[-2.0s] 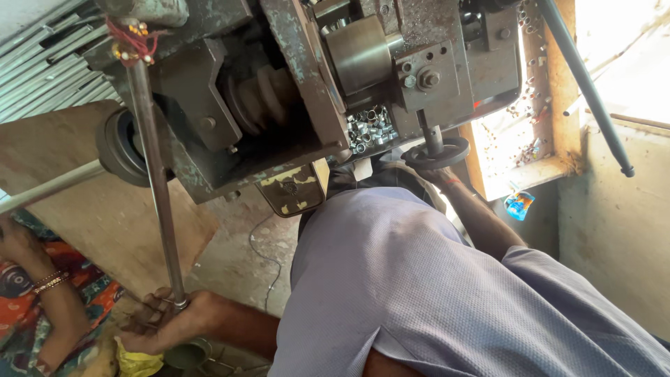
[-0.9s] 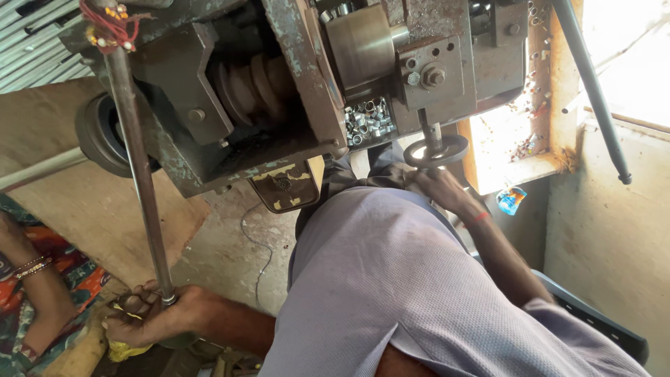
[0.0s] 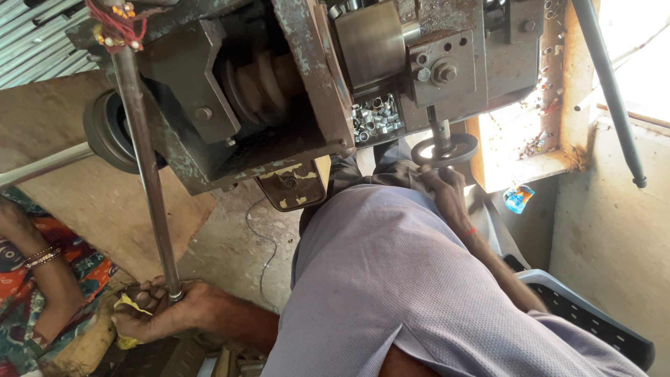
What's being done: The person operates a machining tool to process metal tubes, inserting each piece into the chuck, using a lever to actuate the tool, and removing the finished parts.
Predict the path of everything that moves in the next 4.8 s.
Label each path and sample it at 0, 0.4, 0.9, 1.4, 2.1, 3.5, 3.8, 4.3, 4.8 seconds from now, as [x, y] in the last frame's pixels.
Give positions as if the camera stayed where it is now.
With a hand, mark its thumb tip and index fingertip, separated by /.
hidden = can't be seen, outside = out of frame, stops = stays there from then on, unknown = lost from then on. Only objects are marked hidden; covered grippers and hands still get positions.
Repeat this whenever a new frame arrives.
right hand: [431, 168]/[425, 171] [487, 154]/[451, 168] [499, 150]/[465, 170] [501, 145]/[467, 169] [446, 152]/[440, 149] [448, 155]/[439, 156] [497, 139]/[469, 167] [502, 140]/[469, 169] [451, 155]/[441, 161]

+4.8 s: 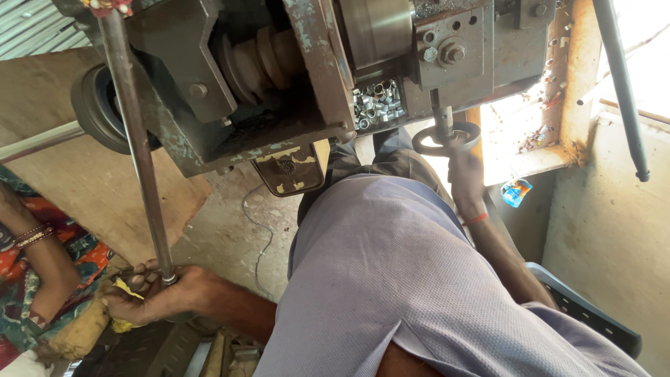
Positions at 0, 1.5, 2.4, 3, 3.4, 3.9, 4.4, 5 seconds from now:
right hand: [453, 145]/[442, 152] [440, 147]/[433, 150] [498, 135]/[471, 159] [452, 151]/[433, 155] [430, 140]/[430, 143] [425, 145]/[423, 142] [503, 130]/[473, 159] [482, 132]/[458, 157]

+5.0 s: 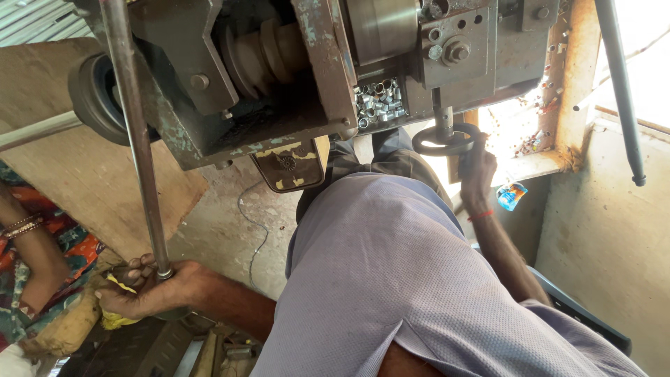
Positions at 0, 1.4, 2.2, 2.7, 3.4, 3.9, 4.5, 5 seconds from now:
left hand: [97, 296]/[123, 283] [98, 296]/[123, 284] [99, 296]/[120, 281] [100, 297]/[117, 281] [116, 299]/[138, 283] [100, 296]/[108, 280] [99, 298]/[120, 281] [99, 295]/[118, 279]
right hand: [481, 135]/[456, 158] [430, 145]/[428, 142] [504, 130]/[476, 160] [423, 146]/[423, 152] [437, 137]/[436, 131] [445, 138]/[440, 137] [503, 132]/[471, 161] [509, 129]/[475, 158]

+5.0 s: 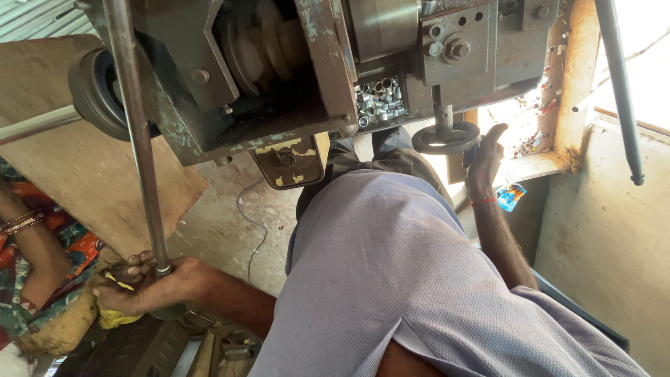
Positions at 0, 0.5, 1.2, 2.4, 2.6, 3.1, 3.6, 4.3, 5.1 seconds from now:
left hand: [97, 292]/[116, 276] [96, 292]/[109, 273] [93, 294]/[107, 274] [96, 293]/[109, 275] [94, 292]/[113, 274] [97, 292]/[116, 275] [133, 292]/[112, 283] [94, 292]/[113, 278] [94, 294]/[121, 279]
right hand: [508, 128]/[475, 157] [456, 139]/[448, 142] [423, 153]/[426, 141] [505, 127]/[474, 155] [504, 128]/[472, 154] [455, 143]/[448, 138] [428, 142]/[427, 130] [464, 145]/[446, 147] [504, 127]/[474, 156]

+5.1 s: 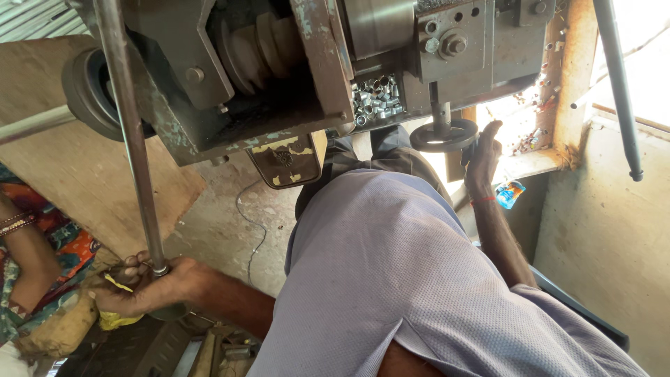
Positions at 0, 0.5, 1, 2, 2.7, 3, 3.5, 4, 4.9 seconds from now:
left hand: [92, 296]/[118, 280] [94, 293]/[102, 272] [128, 287]/[113, 279] [95, 297]/[116, 281] [96, 296]/[110, 277] [97, 295]/[106, 272] [101, 299]/[115, 278] [94, 295]/[113, 278] [94, 296]/[110, 278]
right hand: [502, 124]/[472, 154] [453, 138]/[447, 142] [432, 133]/[432, 124] [503, 128]/[472, 155] [429, 142]/[425, 147] [455, 143]/[444, 146] [423, 138]/[425, 138] [424, 152]/[421, 155] [505, 120]/[472, 150]

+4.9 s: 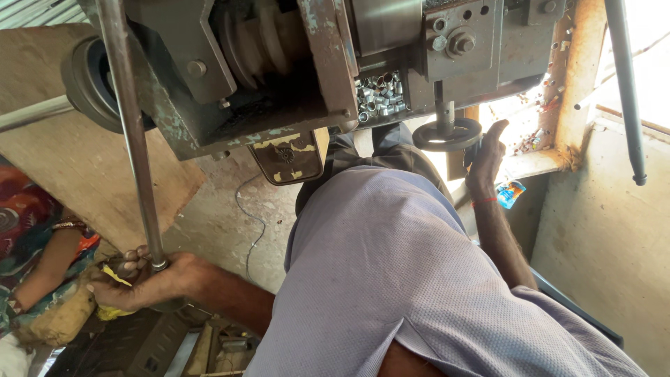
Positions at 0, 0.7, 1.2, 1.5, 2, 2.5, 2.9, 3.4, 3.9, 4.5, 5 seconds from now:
left hand: [92, 288]/[108, 271] [94, 287]/[110, 269] [98, 289]/[97, 264] [98, 287]/[101, 264] [96, 289]/[103, 269] [92, 287]/[115, 269] [102, 289]/[100, 268] [132, 272]/[110, 273] [89, 286]/[111, 271] [91, 290]/[109, 271] [94, 289]/[117, 271]
right hand: [509, 121]/[475, 150] [439, 154]/[428, 154] [420, 149]/[423, 135] [438, 139]/[434, 133] [501, 127]/[464, 151] [509, 123]/[474, 150] [417, 146]/[420, 152] [427, 143]/[426, 134] [452, 141]/[441, 137] [501, 127]/[465, 146] [511, 123]/[477, 152]

